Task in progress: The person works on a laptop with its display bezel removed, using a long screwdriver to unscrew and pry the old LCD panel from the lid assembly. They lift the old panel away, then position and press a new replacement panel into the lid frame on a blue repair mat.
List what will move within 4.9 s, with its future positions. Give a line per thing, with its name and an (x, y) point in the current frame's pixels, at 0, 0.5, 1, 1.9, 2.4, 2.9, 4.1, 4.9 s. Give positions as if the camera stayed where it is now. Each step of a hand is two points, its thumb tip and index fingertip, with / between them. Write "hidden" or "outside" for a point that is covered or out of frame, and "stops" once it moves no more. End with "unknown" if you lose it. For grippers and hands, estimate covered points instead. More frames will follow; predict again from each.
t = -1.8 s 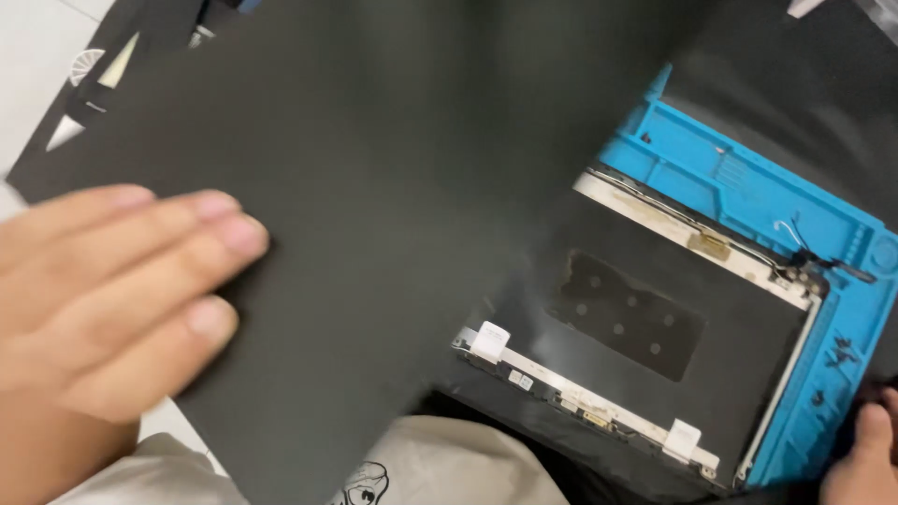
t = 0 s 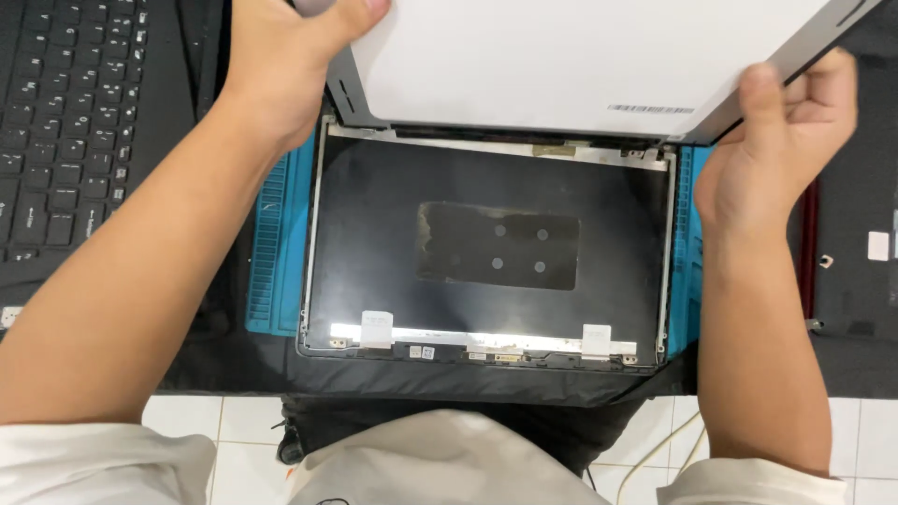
LCD panel with black front and white back: (575, 56) (533, 59) (499, 62) (494, 42) (472, 72) (461, 91) (437, 98) (441, 98)
right hand: (759, 69)/(781, 49) (566, 166)/(571, 149) (560, 175)/(560, 144) (571, 153)/(576, 138) (572, 149)/(577, 152) (571, 158)/(578, 164) (563, 165)/(569, 155) (568, 160)/(566, 151)

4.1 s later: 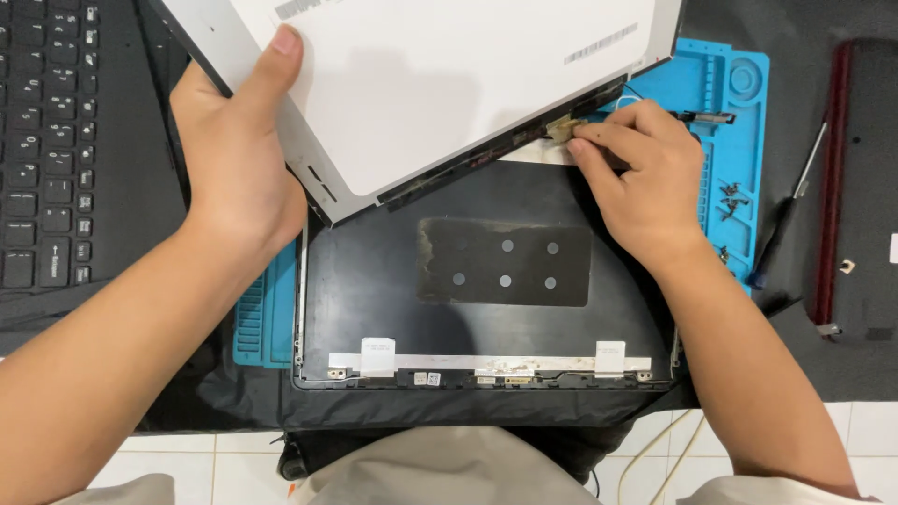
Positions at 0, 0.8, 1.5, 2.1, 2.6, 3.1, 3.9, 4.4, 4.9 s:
LCD panel with black front and white back: (435, 77) (439, 80) (480, 71) (486, 77) (488, 78) (485, 85) (471, 75) (461, 22) (444, 26)
left hand: (286, 42)/(289, 22) (281, 23)/(292, 7) outside outside outside/(320, 2) (325, 9)/(322, 6) (323, 13)/(321, 12) (323, 11)/outside (302, 1)/outside

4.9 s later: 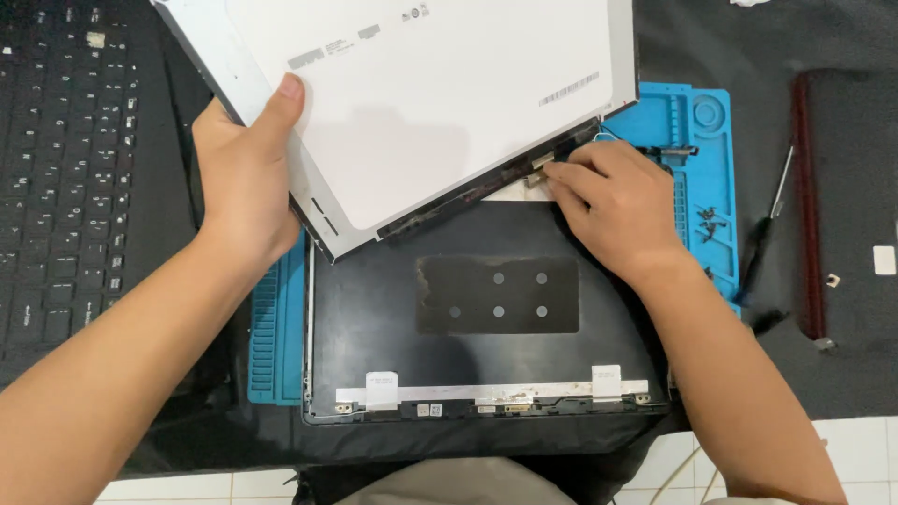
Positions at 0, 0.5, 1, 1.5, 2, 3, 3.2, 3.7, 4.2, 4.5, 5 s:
LCD panel with black front and white back: (421, 91) (388, 115) (381, 121) (378, 136) (392, 141) (381, 144) (383, 151) (375, 160) (372, 165) stops
left hand: (296, 85)/(299, 66) (268, 157)/(266, 128) (277, 177)/(270, 149) (278, 180)/(280, 152) (286, 179)/(291, 155) (291, 172)/(276, 140) (295, 182)/(281, 145) (294, 200)/(280, 164) (289, 202)/(292, 172) (287, 204)/(286, 170) (295, 218)/(289, 194)
right hand: (555, 178)/(550, 170) (554, 185)/(560, 166) (559, 187)/(563, 181) (561, 194)/(567, 173) (560, 183)/(571, 178) (565, 171)/(596, 172) (564, 173)/(592, 174) (562, 180)/(562, 178) stops

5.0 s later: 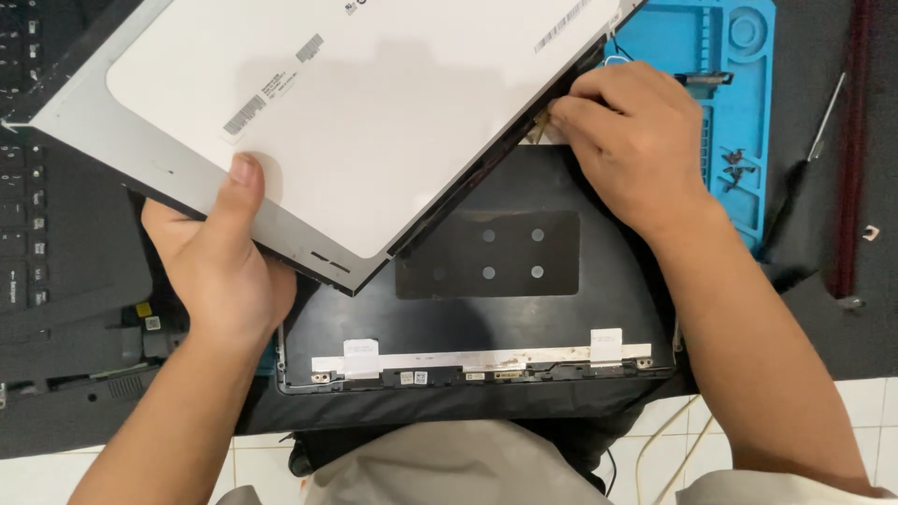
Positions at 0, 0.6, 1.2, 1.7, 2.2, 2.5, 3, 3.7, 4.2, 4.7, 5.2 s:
LCD panel with black front and white back: (337, 98) (234, 98) (246, 106) (253, 119) (247, 119) (246, 117) (263, 119) (271, 119) (326, 110) (333, 116) (317, 124)
display cable with yellowish taped connector: (542, 125) (550, 119) (550, 125) (536, 134) (550, 128) (550, 127) (550, 127) (544, 139) (550, 122) (561, 126) (546, 134)
left hand: (246, 166)/(242, 135) (142, 147)/(141, 100) (137, 138)/(145, 103) (139, 146)/(164, 114) (143, 146)/(167, 115) (142, 147)/(161, 113) (153, 147)/(172, 112) (162, 150)/(176, 106) (220, 142)/(228, 103) (226, 179)/(230, 144) (207, 184)/(221, 149)
right hand: (565, 116)/(566, 112) (567, 127)/(565, 104) (577, 112)/(569, 107) (560, 141)/(562, 135) (601, 125)/(599, 98) (648, 109)/(640, 88) (671, 95)/(666, 76) (568, 142)/(560, 117) (574, 124)/(573, 114) (577, 125)/(575, 112) (565, 143)/(563, 123)

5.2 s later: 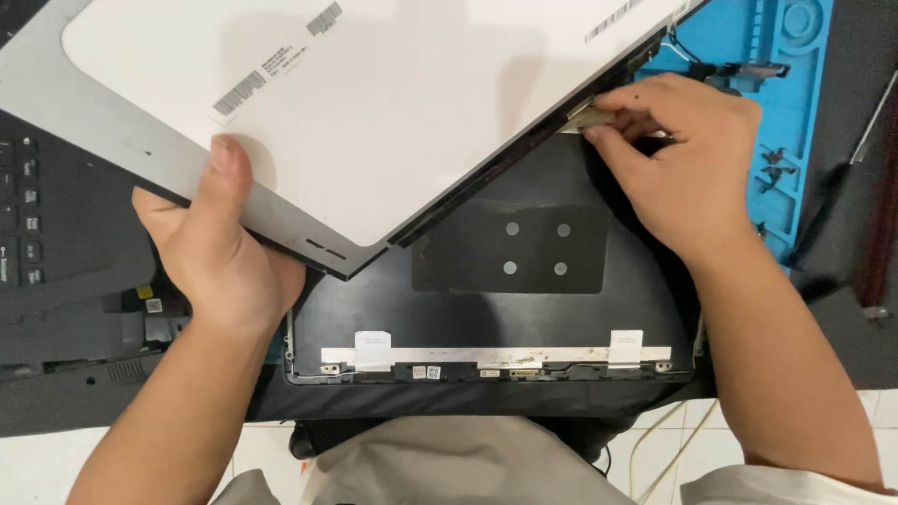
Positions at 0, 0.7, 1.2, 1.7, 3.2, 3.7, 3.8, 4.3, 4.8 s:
LCD panel with black front and white back: (344, 91) (391, 76) (406, 68) (402, 68) (532, 167) (512, 227) (508, 269) (562, 296) (517, 246)
display cable with yellowish taped connector: (588, 116) (583, 113) (590, 100) stops
left hand: (225, 151)/(239, 114) (238, 59)/(258, 8) (233, 8)/outside (267, 73)/(262, 24) (381, 241)/(400, 191) (295, 282)/(313, 230) (272, 330)/(315, 285) (365, 315)/(376, 315) (326, 269)/(364, 245)
right hand: (603, 128)/(604, 105) (609, 104)/(614, 100) (613, 93)/(616, 89) (608, 97)/(627, 99) (705, 112)/(869, 72) unknown

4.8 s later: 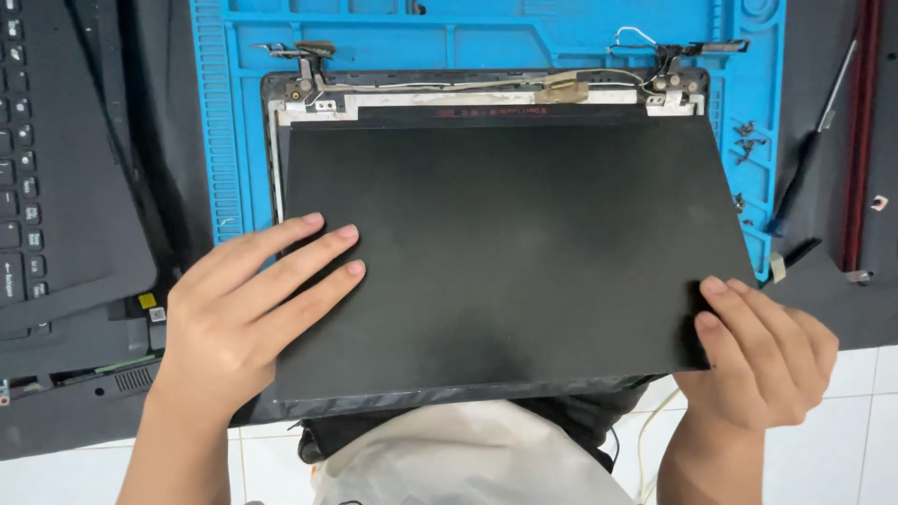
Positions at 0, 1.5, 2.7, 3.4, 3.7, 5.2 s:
LCD panel with black front and white back: (505, 245) (502, 227) (510, 226) (508, 226) (505, 226) (489, 232)
display cable with yellowish taped connector: (564, 91) (564, 91) (604, 79) (600, 84) (603, 83) (593, 91)
left hand: (314, 288)/(350, 260) (404, 400)/(413, 298) (561, 163)/(568, 79) (558, 162)/(571, 83) (558, 163)/(570, 84) (553, 157)/(578, 97)
right hand: (713, 308)/(707, 320) (680, 305)/(651, 280) (618, 335)/(631, 274) (625, 355)/(637, 293) (619, 349)/(636, 297) (637, 117)/(614, 89)

